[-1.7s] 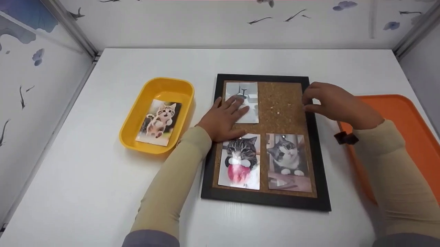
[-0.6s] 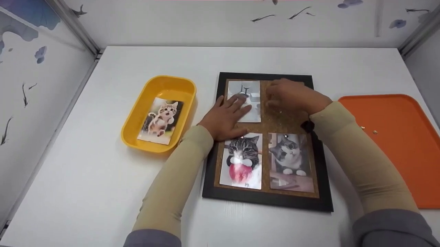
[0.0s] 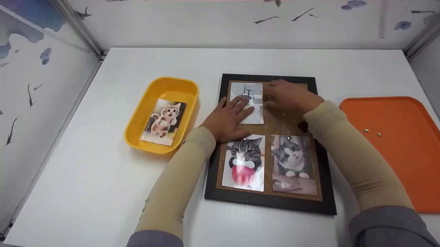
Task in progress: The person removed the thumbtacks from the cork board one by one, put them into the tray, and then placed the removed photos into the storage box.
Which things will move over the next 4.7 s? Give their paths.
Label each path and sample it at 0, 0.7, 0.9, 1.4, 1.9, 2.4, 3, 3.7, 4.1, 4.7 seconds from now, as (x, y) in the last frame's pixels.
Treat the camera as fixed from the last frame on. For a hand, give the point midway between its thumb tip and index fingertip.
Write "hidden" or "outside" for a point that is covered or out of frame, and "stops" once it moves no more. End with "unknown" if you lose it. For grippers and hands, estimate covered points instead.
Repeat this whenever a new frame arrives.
right hand: (266, 102) (268, 101) (267, 102) (263, 102) (249, 100) (256, 89) (260, 94) stops

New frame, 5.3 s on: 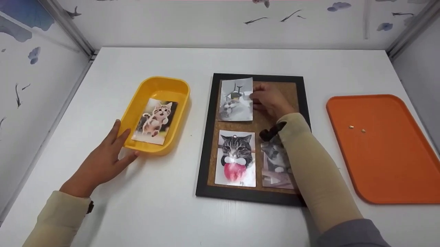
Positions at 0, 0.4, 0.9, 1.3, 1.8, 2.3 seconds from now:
pale photo of a gray and white cat wearing a hat: (236, 99) (236, 99) (236, 99) (236, 99) (237, 103) (224, 99)
left hand: (139, 142) (139, 140) (139, 127) stops
right hand: (253, 95) (253, 96) (253, 95) (253, 95) (251, 94) (241, 90)

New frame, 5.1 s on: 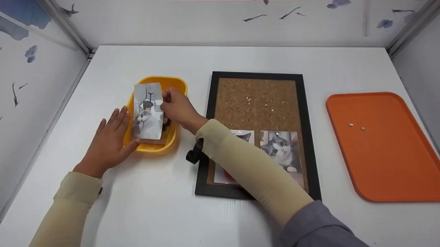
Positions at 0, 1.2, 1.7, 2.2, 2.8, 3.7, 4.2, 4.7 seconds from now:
pale photo of a gray and white cat wearing a hat: (148, 112) (149, 123) (149, 121) (146, 116) (145, 119) (147, 120) (151, 121) (154, 125)
right hand: (166, 103) (161, 115) (161, 113) (161, 111) (155, 116) (159, 119) (164, 120) (168, 118)

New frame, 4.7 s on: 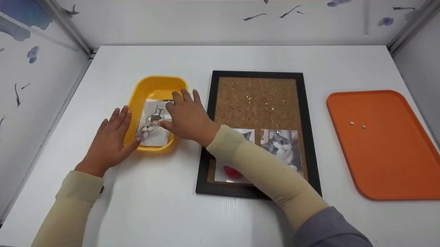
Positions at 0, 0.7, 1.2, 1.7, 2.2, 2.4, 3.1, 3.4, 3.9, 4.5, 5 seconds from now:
right hand: (169, 117) (195, 113) (227, 116) (259, 119) (282, 129) (285, 131) (288, 137) (289, 136) (289, 134) (282, 139) (278, 140)

